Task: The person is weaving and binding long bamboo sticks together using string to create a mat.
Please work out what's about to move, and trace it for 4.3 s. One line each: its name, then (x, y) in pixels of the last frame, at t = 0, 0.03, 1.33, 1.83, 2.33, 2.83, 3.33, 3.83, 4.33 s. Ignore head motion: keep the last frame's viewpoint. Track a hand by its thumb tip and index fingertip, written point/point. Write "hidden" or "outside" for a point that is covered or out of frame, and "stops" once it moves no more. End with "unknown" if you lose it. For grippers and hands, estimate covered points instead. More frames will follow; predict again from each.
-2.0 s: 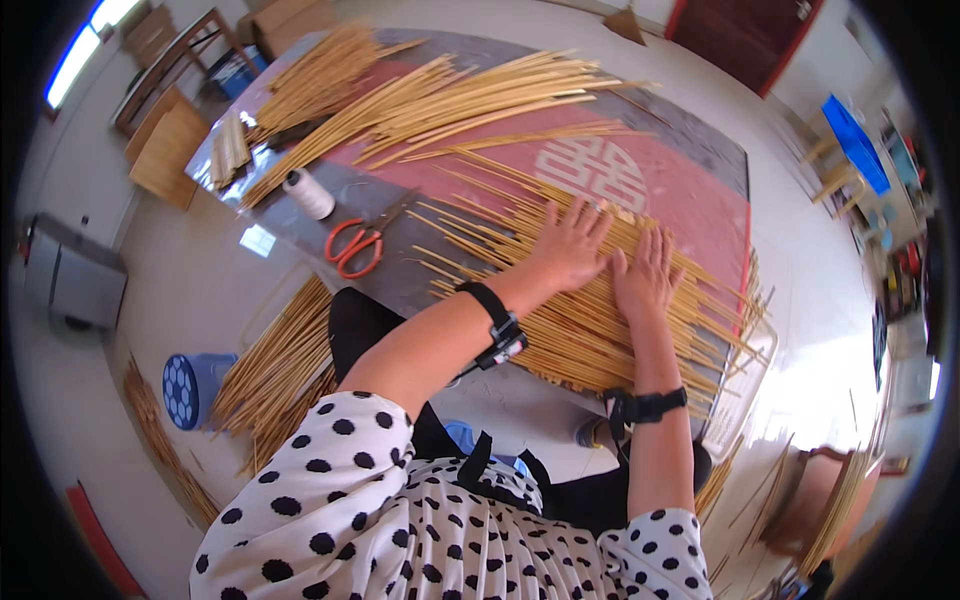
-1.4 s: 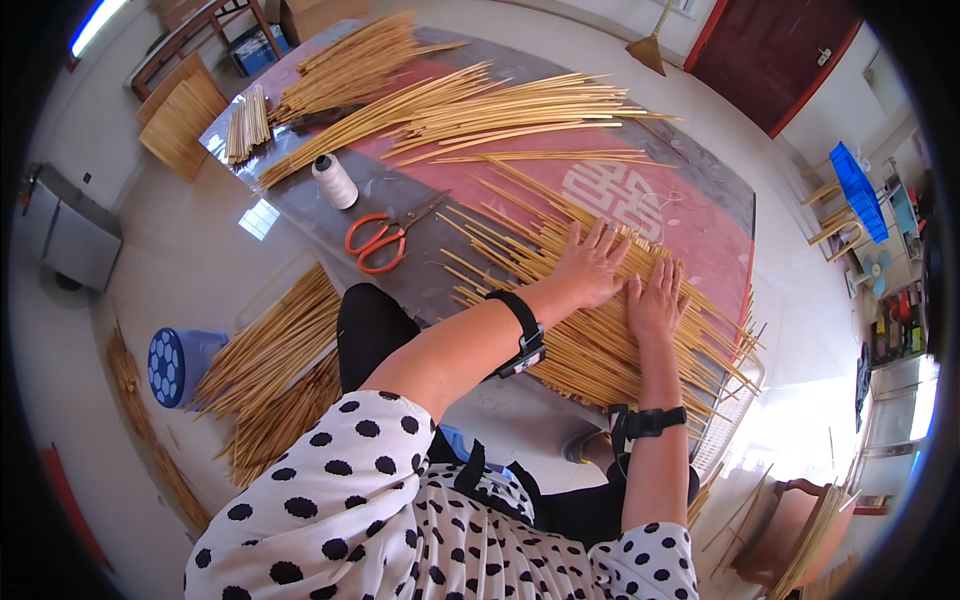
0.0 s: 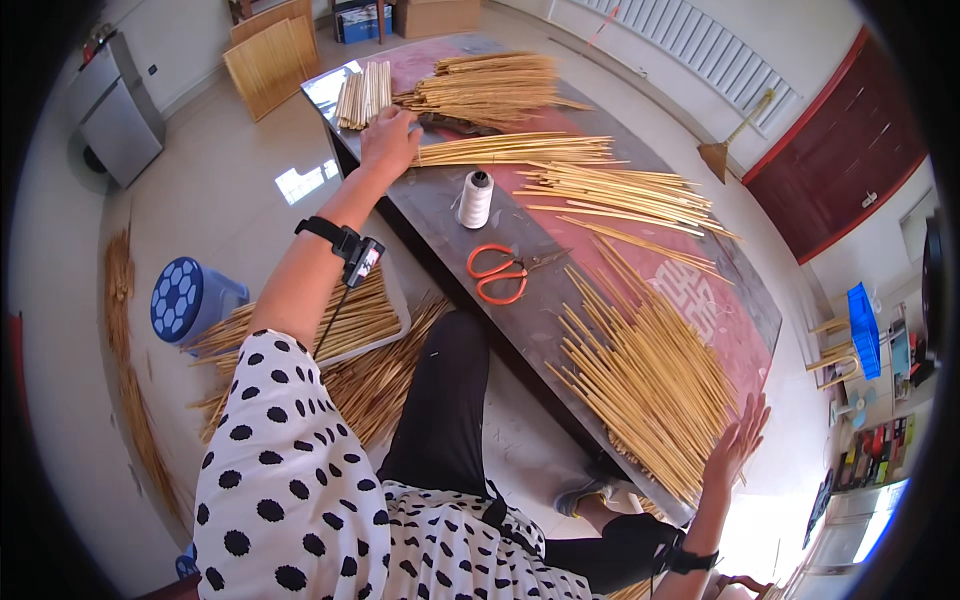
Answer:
long bamboo stick: hidden hidden (532, 88) (458, 24) (678, 407) (673, 437) (659, 439) (627, 382) (555, 406)
long bamboo stick: hidden hidden (536, 88) (462, 25) (684, 407) (677, 443) (665, 440) (671, 459) (674, 479)
left hand: (423, 129)/(417, 116) (417, 133)/(413, 123) (465, 125)/(467, 124) (457, 32)/(466, 28) (616, 431)/(614, 434) (598, 461)/(599, 471) (587, 464)/(587, 472) (615, 383)/(618, 371) (617, 442)/(629, 415)
right hand: (736, 413)/(752, 390) (736, 419)/(752, 397) (688, 534)/(712, 528) (710, 538)/(732, 537) (692, 435)/(689, 413) (668, 444)/(659, 444) (657, 443)/(651, 435) (692, 455)/(686, 450) (715, 465)/(714, 456)

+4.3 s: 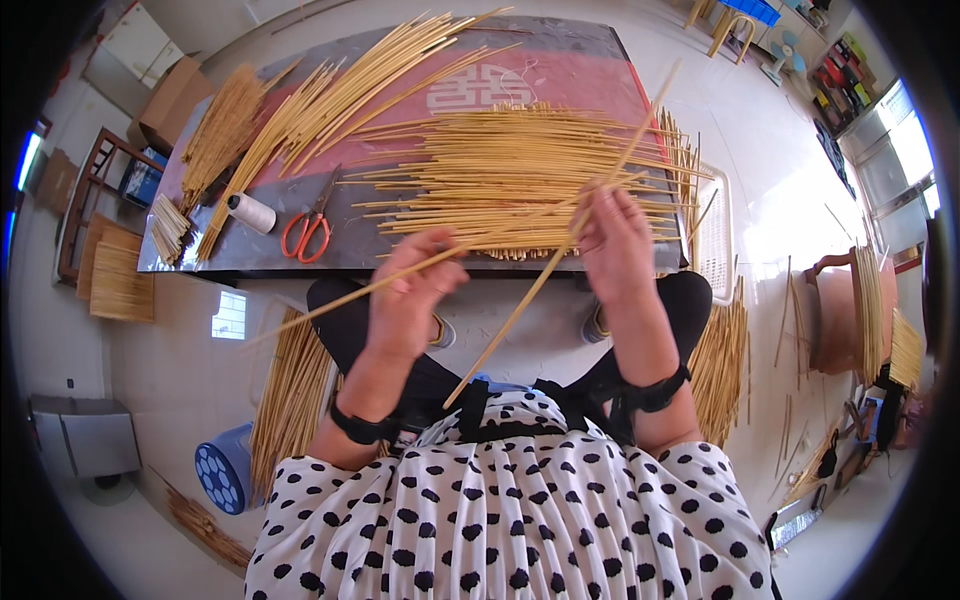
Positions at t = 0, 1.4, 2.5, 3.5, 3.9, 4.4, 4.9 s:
long bamboo stick: (360, 292) (262, 237) hidden outside (429, 83) hidden hidden
long bamboo stick: (570, 240) (289, 219) hidden (396, 12) (538, 118) hidden hidden
left hand: (454, 265)/(447, 233) (276, 295)/(282, 291) (340, 111)/(335, 112) (355, 52)/(354, 50) (451, 192)/(459, 193) (357, 119)/(353, 123) (374, 102)/(374, 104)
right hand: (600, 189)/(589, 183) (478, 176)/(463, 182) (494, 230)/(486, 238) unknown

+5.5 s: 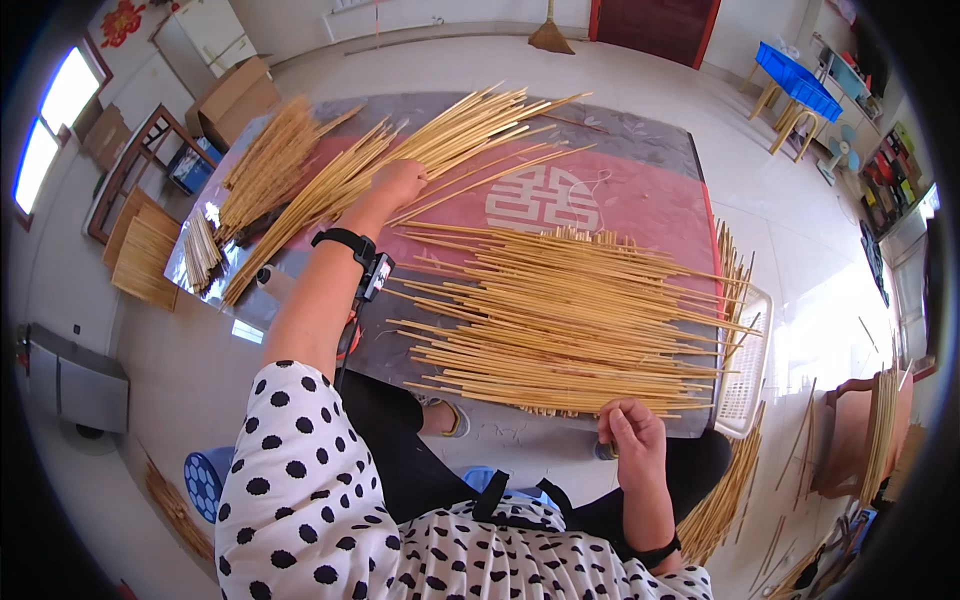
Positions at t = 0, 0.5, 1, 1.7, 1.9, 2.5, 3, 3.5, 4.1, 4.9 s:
left hand: (423, 182)/(420, 185) (417, 178)/(413, 182) (433, 197)/(434, 197) (432, 181)/(433, 181) (434, 196)/(433, 196) (428, 198)/(425, 196) (430, 169)/(430, 167) (447, 160)/(445, 160) (427, 172)/(429, 173) (430, 195)/(426, 196)
right hand: (613, 412)/(604, 412) (631, 419)/(622, 420) (630, 411)/(620, 415) (633, 420)/(624, 422) (635, 417)/(626, 421) (629, 437)/(620, 436) (630, 431)/(621, 431) (631, 436)/(622, 437) (624, 433)/(616, 430) (707, 191)/(699, 195)

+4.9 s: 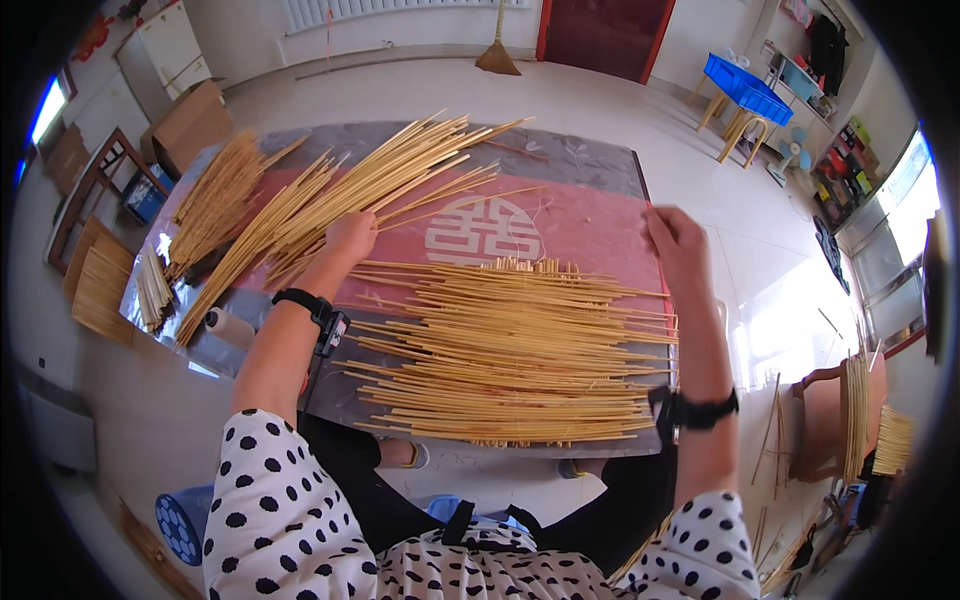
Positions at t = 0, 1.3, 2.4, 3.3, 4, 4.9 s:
thin reddish-brown stick: (513, 150) (597, 165) (529, 453) (524, 442) (548, 267) (552, 270)
long curved bamboo stick: hidden (436, 202) (516, 376) (542, 386) (578, 251) hidden
left hand: (373, 230)/(370, 231) (384, 239)/(378, 228) (455, 402)/(468, 414) (461, 421)/(464, 414) (465, 258)/(472, 248) (484, 261)/(484, 256)
right hand: (650, 215)/(642, 220) (649, 188)/(650, 188) (592, 373)/(593, 360) (582, 362)/(578, 363) (598, 252)/(595, 252) (623, 250)/(623, 242)

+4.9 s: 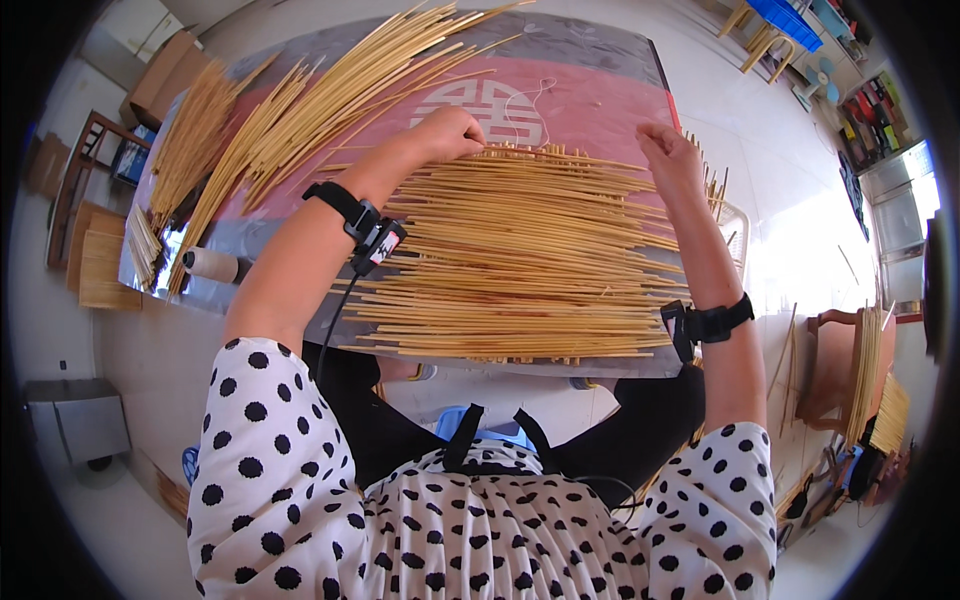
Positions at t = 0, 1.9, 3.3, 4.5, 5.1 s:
long curved bamboo stick: hidden (606, 239) (594, 285) (508, 326) (480, 337)
left hand: (477, 150)/(478, 145) (344, 91)/(345, 91) (343, 127)/(345, 128) (181, 225)/(183, 230) (195, 207)/(199, 204)
right hand: (641, 138)/(640, 130) (644, 222)/(634, 221) (617, 267)/(608, 268) (530, 296)/(527, 304) (496, 316)/(496, 316)

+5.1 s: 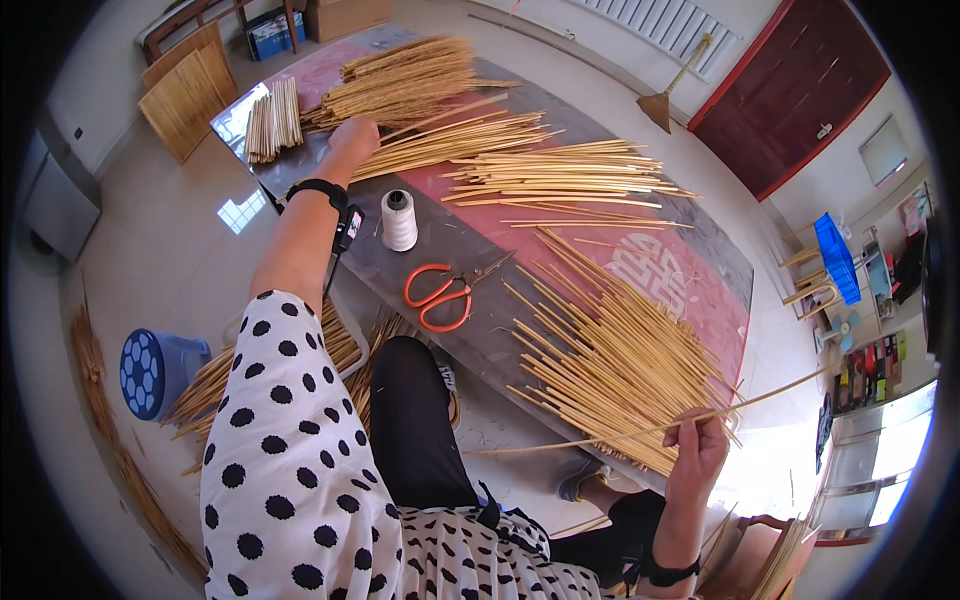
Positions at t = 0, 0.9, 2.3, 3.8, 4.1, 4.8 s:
long curved bamboo stick: (667, 426) (663, 445) (615, 486) (672, 465) (671, 460) (643, 455)
long straight bamboo stick: (427, 122) (676, 398) (593, 491) (666, 463) (663, 461) (634, 456)
left hand: (371, 141)/(373, 141) (568, 439)/(575, 429) (601, 491)/(622, 482) (529, 463)/(528, 462) (535, 472)/(528, 476) (544, 480)/(538, 489)
right hand: (690, 417)/(684, 417) (669, 444)/(663, 438) (675, 456)/(665, 452) (702, 455)/(693, 456) (680, 454)/(674, 453) (608, 464)/(602, 463)

